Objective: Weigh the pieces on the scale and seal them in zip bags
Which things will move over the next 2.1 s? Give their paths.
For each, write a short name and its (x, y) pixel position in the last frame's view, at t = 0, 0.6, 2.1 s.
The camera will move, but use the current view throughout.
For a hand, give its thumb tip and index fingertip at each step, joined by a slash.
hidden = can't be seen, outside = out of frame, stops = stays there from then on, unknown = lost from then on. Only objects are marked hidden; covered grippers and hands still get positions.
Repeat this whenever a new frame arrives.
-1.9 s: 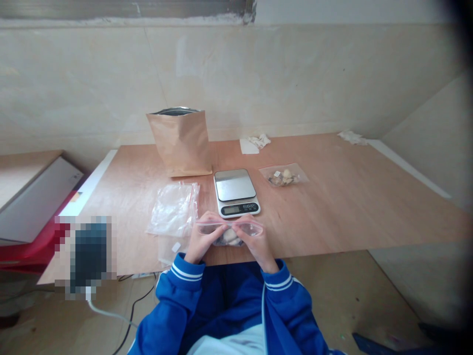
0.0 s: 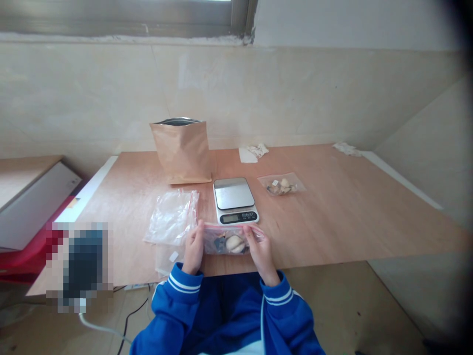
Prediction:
clear zip bag filled with pale and dark pieces: (228, 241) (230, 244) (289, 187)
left hand: (205, 222)/(215, 230) (204, 224)/(211, 236) (186, 186)/(168, 173)
right hand: (245, 227)/(237, 227) (259, 230)/(241, 235) (248, 178)/(252, 161)

